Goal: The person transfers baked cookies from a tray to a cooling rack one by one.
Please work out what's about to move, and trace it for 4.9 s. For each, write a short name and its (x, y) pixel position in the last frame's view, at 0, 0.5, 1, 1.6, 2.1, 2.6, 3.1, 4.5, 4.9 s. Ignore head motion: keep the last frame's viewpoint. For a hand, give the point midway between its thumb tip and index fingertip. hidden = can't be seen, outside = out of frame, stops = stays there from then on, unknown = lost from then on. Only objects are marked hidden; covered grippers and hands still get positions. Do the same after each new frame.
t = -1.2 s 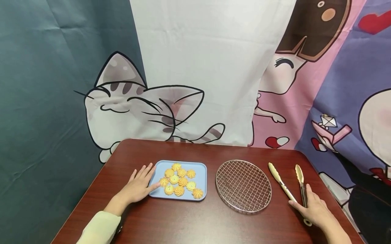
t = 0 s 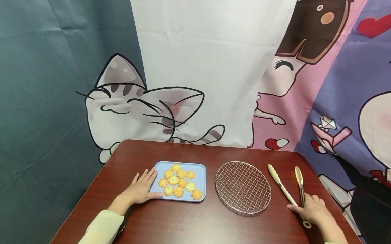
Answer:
metal tongs with yellow tips: (293, 191) (293, 190) (293, 186) (294, 181) (285, 182) (275, 184) (264, 186) (229, 183) (224, 183)

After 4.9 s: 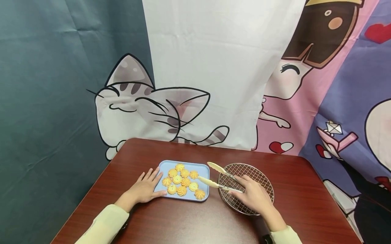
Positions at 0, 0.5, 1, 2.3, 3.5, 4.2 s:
metal tongs with yellow tips: (227, 183) (222, 181) (218, 180) (216, 179) (220, 178) (231, 177)
golden star-shaped cookie: (194, 174) (194, 174) (194, 174) (194, 173) (198, 170) (209, 168)
right hand: (231, 185) (225, 183) (221, 182) (218, 181) (223, 180) (235, 180)

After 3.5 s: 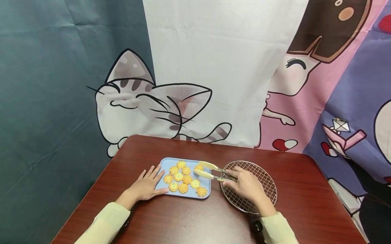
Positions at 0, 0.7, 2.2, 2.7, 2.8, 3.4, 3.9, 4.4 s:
metal tongs with yellow tips: (222, 176) (233, 176) (262, 180) (265, 180) (264, 181) (264, 180) (256, 180) (247, 181)
golden star-shaped cookie: (199, 168) (210, 167) (241, 169) stops
right hand: (224, 178) (237, 179) (267, 184) (270, 185) (270, 184) (269, 183) (260, 184) (252, 185)

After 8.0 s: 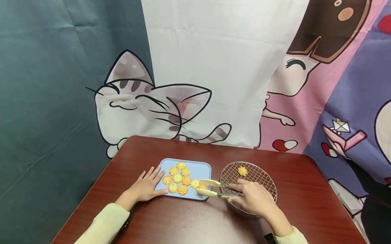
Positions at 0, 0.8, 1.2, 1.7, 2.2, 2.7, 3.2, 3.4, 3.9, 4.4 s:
metal tongs with yellow tips: (224, 191) (230, 189) (244, 186) (256, 186) (265, 188) (272, 188) (275, 186) (275, 185) stops
golden star-shaped cookie: (202, 187) (207, 183) (220, 178) (232, 176) (240, 177) (249, 177) (254, 175) stops
right hand: (228, 195) (235, 193) (249, 191) (261, 192) (271, 193) (278, 194) (282, 195) (282, 193) (281, 191) (280, 188)

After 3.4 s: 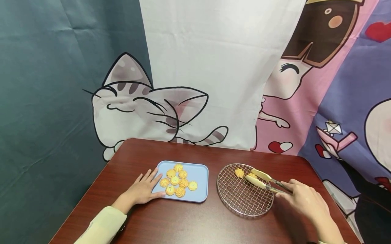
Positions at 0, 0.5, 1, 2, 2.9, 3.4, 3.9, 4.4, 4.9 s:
metal tongs with yellow tips: (272, 186) (271, 183) (271, 183) (256, 182) (234, 185) (225, 185) (220, 188) (215, 188) (213, 189)
right hand: (279, 193) (278, 191) (277, 189) (261, 187) (241, 187) (232, 189) (225, 190) (221, 191) (218, 191)

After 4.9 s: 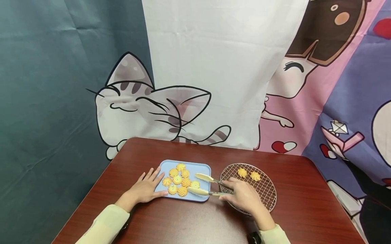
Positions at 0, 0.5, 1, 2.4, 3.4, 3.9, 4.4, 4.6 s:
metal tongs with yellow tips: (215, 188) (215, 189) (216, 189) (223, 188) (238, 186) (245, 186) (248, 186) (250, 186)
pale yellow swirl cookie: (195, 185) (195, 185) (195, 184) (201, 182) (217, 176) (223, 176) (227, 175) (229, 175)
right hand: (220, 191) (220, 192) (220, 192) (228, 192) (244, 190) (251, 191) (255, 190) (255, 189)

